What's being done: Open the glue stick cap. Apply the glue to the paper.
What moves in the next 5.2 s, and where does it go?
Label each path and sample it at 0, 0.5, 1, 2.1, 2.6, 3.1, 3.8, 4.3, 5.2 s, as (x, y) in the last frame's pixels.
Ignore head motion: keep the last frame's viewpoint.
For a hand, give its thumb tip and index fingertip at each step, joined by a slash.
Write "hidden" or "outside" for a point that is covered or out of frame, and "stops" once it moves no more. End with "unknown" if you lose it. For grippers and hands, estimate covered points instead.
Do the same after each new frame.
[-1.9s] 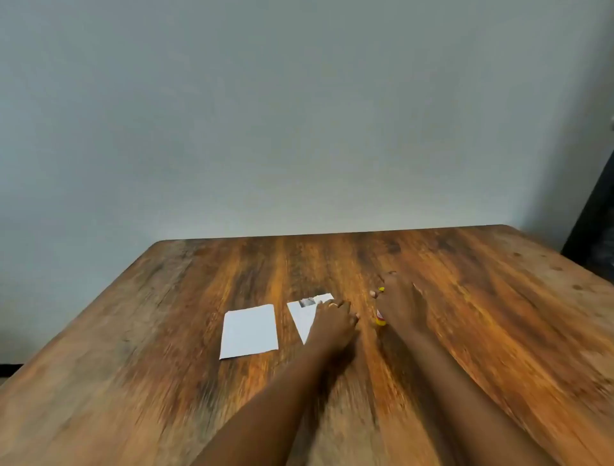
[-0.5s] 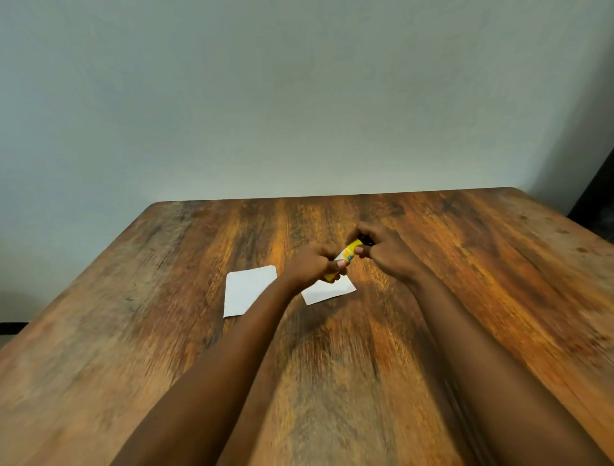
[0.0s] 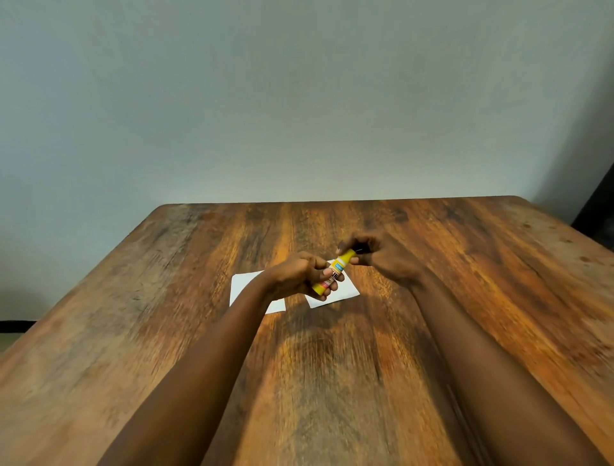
glue stick: (331, 275) (326, 273) (331, 270) (341, 251) (335, 244) (320, 240) (323, 243) (316, 238) (318, 243)
yellow glue stick cap: (348, 256) (378, 263) (407, 296) stops
left hand: (328, 272)/(341, 281) (326, 271)/(338, 270) (334, 272)/(335, 268) (341, 249)/(344, 248) (337, 242)/(340, 244) (321, 237)/(318, 234) (324, 240)/(324, 237) (316, 236)/(317, 231) (316, 244)/(316, 238)
right hand: (353, 258)/(339, 255) (373, 271)/(373, 254) (405, 301)/(404, 295) (341, 267)/(342, 256) (344, 257)/(341, 254) (320, 262)/(328, 255) (319, 262)/(322, 256) (327, 245)/(317, 250) (326, 260)/(318, 267)

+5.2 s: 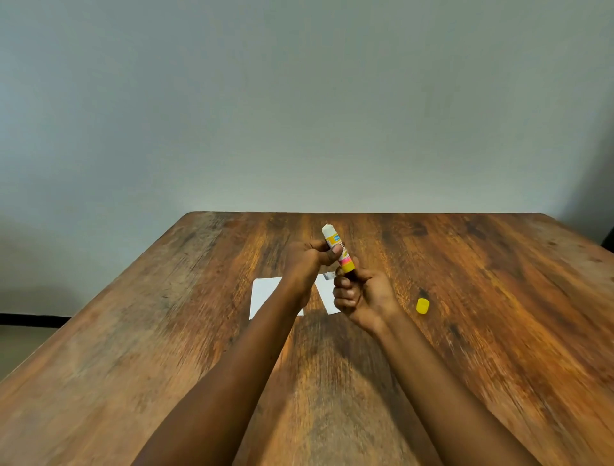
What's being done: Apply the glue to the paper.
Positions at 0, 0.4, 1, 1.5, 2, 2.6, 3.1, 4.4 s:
glue stick: (339, 249) (335, 246) (331, 249) (329, 248) (337, 258) (376, 273) (349, 272) (329, 275)
left hand: (337, 250)/(336, 245) (336, 246)/(335, 244) (332, 250)/(331, 248) (329, 252)/(330, 249) (339, 261)/(345, 256) (328, 297)/(322, 288) (327, 308)/(324, 300) (324, 305)/(322, 301)
right hand: (345, 267)/(337, 272) (337, 265)/(337, 260) (336, 266)/(333, 265) (333, 266)/(332, 266) (342, 261)/(333, 262) (381, 272)/(374, 274) (344, 267)/(342, 273) (325, 274)/(327, 278)

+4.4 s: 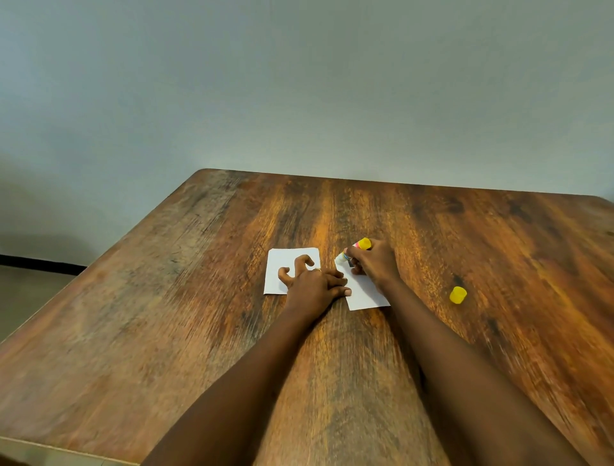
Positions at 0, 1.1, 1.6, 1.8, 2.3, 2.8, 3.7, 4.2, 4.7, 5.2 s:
glue stick: (354, 252) (373, 250) (393, 250) (397, 250) (401, 246) (398, 249) (400, 253) (407, 265) (416, 279) (436, 283)
white paper with gray printed patch: (363, 284) (372, 283) (374, 285) (375, 285) (378, 283) (379, 282) (379, 285) (378, 289) (379, 292) (381, 296)
left hand: (346, 285)/(343, 279) (346, 285)/(342, 276) (339, 279)/(349, 272) (346, 279)/(349, 274) (360, 278)/(349, 272) (357, 276)/(369, 265) (357, 276)/(367, 263) (358, 276)/(366, 261) (359, 276)/(366, 263) (355, 279)/(362, 264)
right hand: (349, 251)/(351, 256) (369, 249)/(371, 253) (387, 248)/(393, 255) (391, 247)/(396, 256) (396, 243)/(398, 251) (393, 246)/(398, 254) (390, 250)/(400, 258) (398, 264)/(403, 276) (406, 276)/(412, 288) (424, 283)/(427, 290)

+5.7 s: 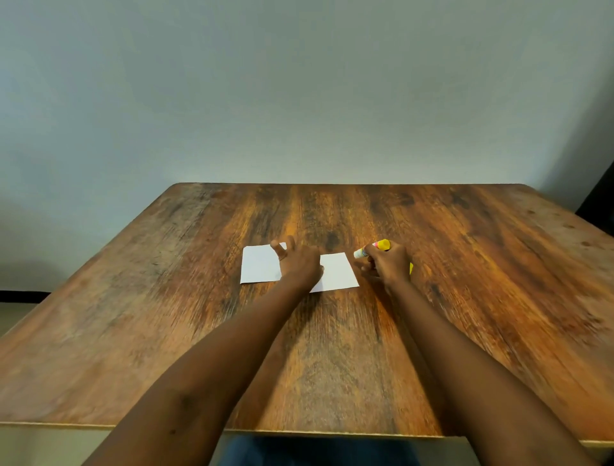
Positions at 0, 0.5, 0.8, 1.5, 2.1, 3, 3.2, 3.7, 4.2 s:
glue stick: (372, 249) (359, 245) (355, 244) (355, 246) (361, 259) (376, 259) (371, 256) (364, 253) (362, 247)
left hand: (320, 264)/(313, 262) (327, 266)/(333, 259) (327, 265)/(332, 259) (327, 264)/(328, 259) (326, 262)/(328, 260) (328, 266)/(321, 262) (324, 264)/(317, 263) (330, 272)/(332, 262) (333, 270)/(330, 261)
right hand: (366, 247)/(367, 252) (353, 244)/(357, 252) (349, 242)/(354, 249) (350, 246)/(355, 252) (354, 258)/(362, 266) (369, 261)/(373, 266) (365, 256)/(366, 262) (360, 250)/(363, 258) (357, 247)/(361, 253)

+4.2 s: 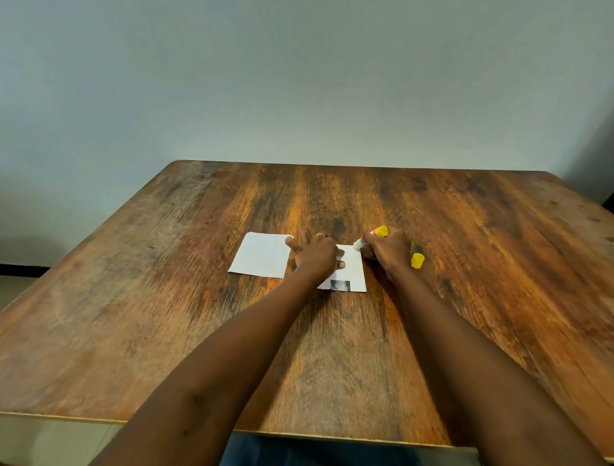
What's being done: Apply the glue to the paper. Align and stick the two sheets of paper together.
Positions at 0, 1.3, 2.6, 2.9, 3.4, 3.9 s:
glue stick: (371, 237) (378, 273) (430, 268) stops
white paper with gray printed patch: (341, 268) (342, 276) (347, 276) (348, 276) (334, 282) (334, 282)
left hand: (339, 260)/(336, 250) (340, 259)/(334, 250) (350, 258)/(359, 251) (350, 260)/(355, 254) (309, 241)/(315, 242) (243, 238)/(240, 239)
right hand: (365, 236)/(370, 244) (370, 274)/(382, 281) (419, 274)/(426, 259) (415, 276)/(426, 261) (373, 258)/(386, 245) (278, 269)/(275, 267)

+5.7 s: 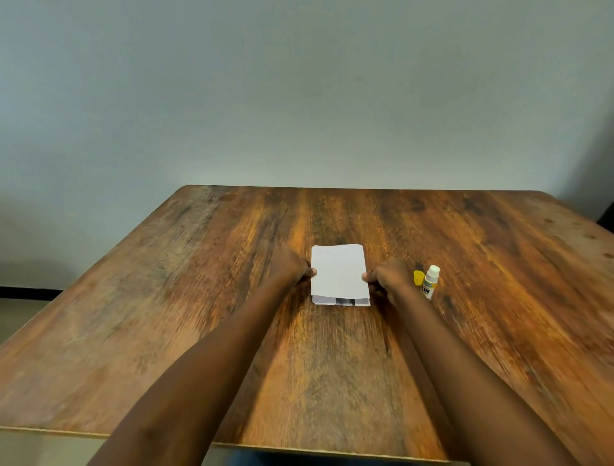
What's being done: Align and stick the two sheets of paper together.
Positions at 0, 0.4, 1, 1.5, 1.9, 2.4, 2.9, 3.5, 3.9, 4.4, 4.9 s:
plain white paper: (339, 271) (339, 277) (340, 279) (340, 279) (340, 279) (340, 280) (340, 281) (340, 283) stops
left hand: (314, 268)/(309, 267) (314, 273)/(309, 271) (313, 275)/(309, 275) (314, 277)/(310, 278) (314, 277)/(310, 277) (314, 278)/(310, 277) (314, 278)/(311, 275) (316, 280)/(309, 277) (315, 282)/(308, 278) (329, 270)/(324, 257) (332, 280)/(311, 268)
right hand: (363, 279)/(366, 281) (361, 280)/(369, 283) (363, 281)/(370, 283) (363, 282)/(370, 284) (364, 282)/(371, 283) (364, 283)/(371, 283) (363, 283)/(371, 285) (363, 284)/(371, 282) (360, 286)/(371, 282) (351, 262)/(349, 260) (346, 262)/(353, 263)

